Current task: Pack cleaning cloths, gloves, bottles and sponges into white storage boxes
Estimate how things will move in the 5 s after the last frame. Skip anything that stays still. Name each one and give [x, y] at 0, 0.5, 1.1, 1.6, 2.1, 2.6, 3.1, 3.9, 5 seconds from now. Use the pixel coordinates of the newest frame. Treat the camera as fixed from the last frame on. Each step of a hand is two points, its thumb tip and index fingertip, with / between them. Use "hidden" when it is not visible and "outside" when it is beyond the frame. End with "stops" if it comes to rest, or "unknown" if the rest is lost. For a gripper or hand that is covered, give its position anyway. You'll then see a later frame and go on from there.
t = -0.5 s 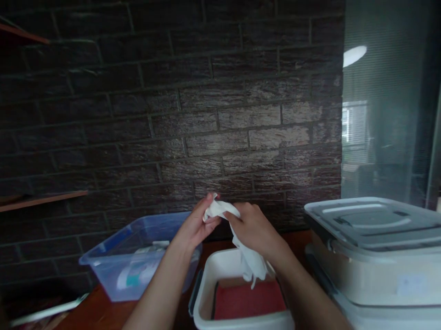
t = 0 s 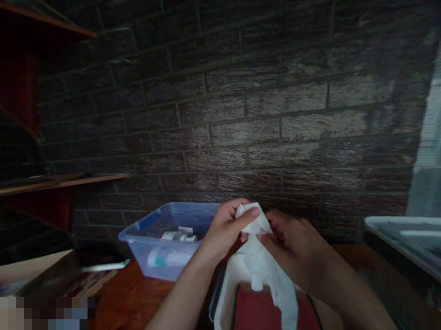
white rubber glove: [256, 252] [262, 273] [262, 265] [244, 262] [237, 261] [237, 257] [242, 263] [242, 263] [240, 279]
white rubber glove: [276, 270] [290, 282] [300, 271] [287, 264] [271, 266] [278, 261] [269, 270] [263, 246] [267, 257]
left hand: [261, 211]/[258, 217] [260, 215]/[257, 224] [259, 208]/[265, 212] [262, 214]/[257, 209] [260, 218]/[252, 216] [252, 208]/[249, 198] [255, 211]/[249, 214] [246, 205]/[238, 211] [253, 212]/[248, 215]
right hand: [265, 237]/[266, 239] [267, 232]/[264, 235] [278, 208]/[276, 223] [276, 208]/[271, 224] [264, 221]/[260, 237] [280, 205]/[275, 221] [261, 225]/[256, 225] [258, 249]/[260, 256] unknown

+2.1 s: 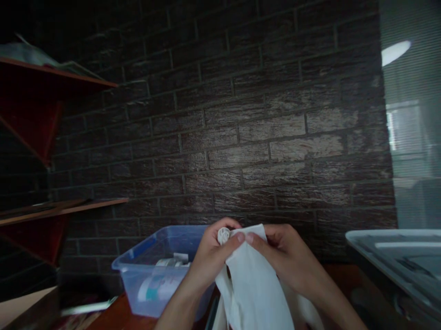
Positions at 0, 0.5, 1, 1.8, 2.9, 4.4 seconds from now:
white rubber glove: [225, 280] [226, 276] [231, 283] [230, 281] [227, 297] [229, 284]
white rubber glove: [256, 282] [263, 277] [256, 287] [250, 263] [252, 273] [289, 246]
left hand: [246, 235]/[240, 234] [239, 225]/[238, 216] [243, 228]/[239, 232] [234, 223]/[228, 229] [240, 229]/[236, 233] [243, 226]/[250, 233]
right hand: [248, 237]/[247, 254] [262, 222]/[261, 237] [246, 242]/[244, 243] [246, 267]/[249, 274] unknown

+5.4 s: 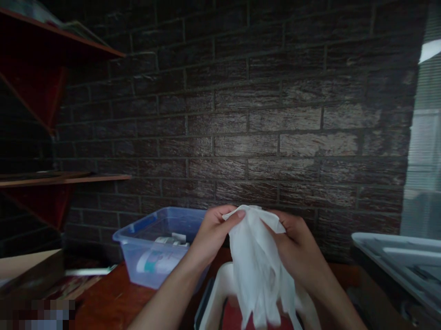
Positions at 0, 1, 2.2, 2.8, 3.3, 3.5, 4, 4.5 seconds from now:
white rubber glove: [248, 266] [270, 250] [243, 271] [225, 239] [221, 238] [223, 237] [226, 241] [223, 232]
white rubber glove: [276, 264] [306, 240] [290, 290] [276, 307] [272, 298] [271, 294] [267, 295] [271, 300]
left hand: [244, 213]/[247, 220] [269, 294]/[280, 271] [256, 229]/[258, 223] [223, 199]/[225, 200] [216, 195]/[219, 197] [219, 197]/[221, 197] [223, 199]/[225, 199] [218, 196]/[221, 195]
right hand: [266, 227]/[250, 217] [307, 198]/[301, 216] [263, 220]/[261, 224] [264, 274]/[235, 275] unknown

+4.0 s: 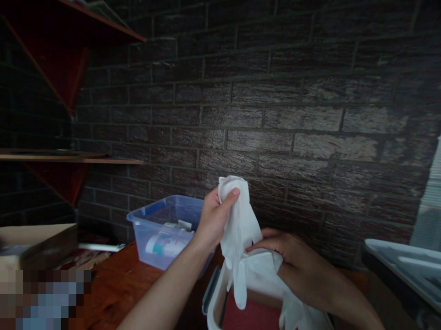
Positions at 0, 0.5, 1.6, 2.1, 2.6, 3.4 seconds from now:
white rubber glove: [239, 231] [236, 222] [239, 264] [258, 268] [263, 266] [263, 261]
white rubber glove: [279, 286] [283, 290] [281, 288] [295, 272] [301, 248] [286, 267]
left hand: [238, 191]/[239, 191] [233, 187]/[234, 187] [255, 211]/[256, 222] [260, 210]/[261, 214] [268, 215]/[271, 215] [272, 217]/[273, 210]
right hand: [282, 268]/[247, 254] [280, 276]/[254, 269] [265, 257]/[249, 242] [276, 223]/[269, 222] [303, 205]/[293, 201] [277, 217]/[272, 220]

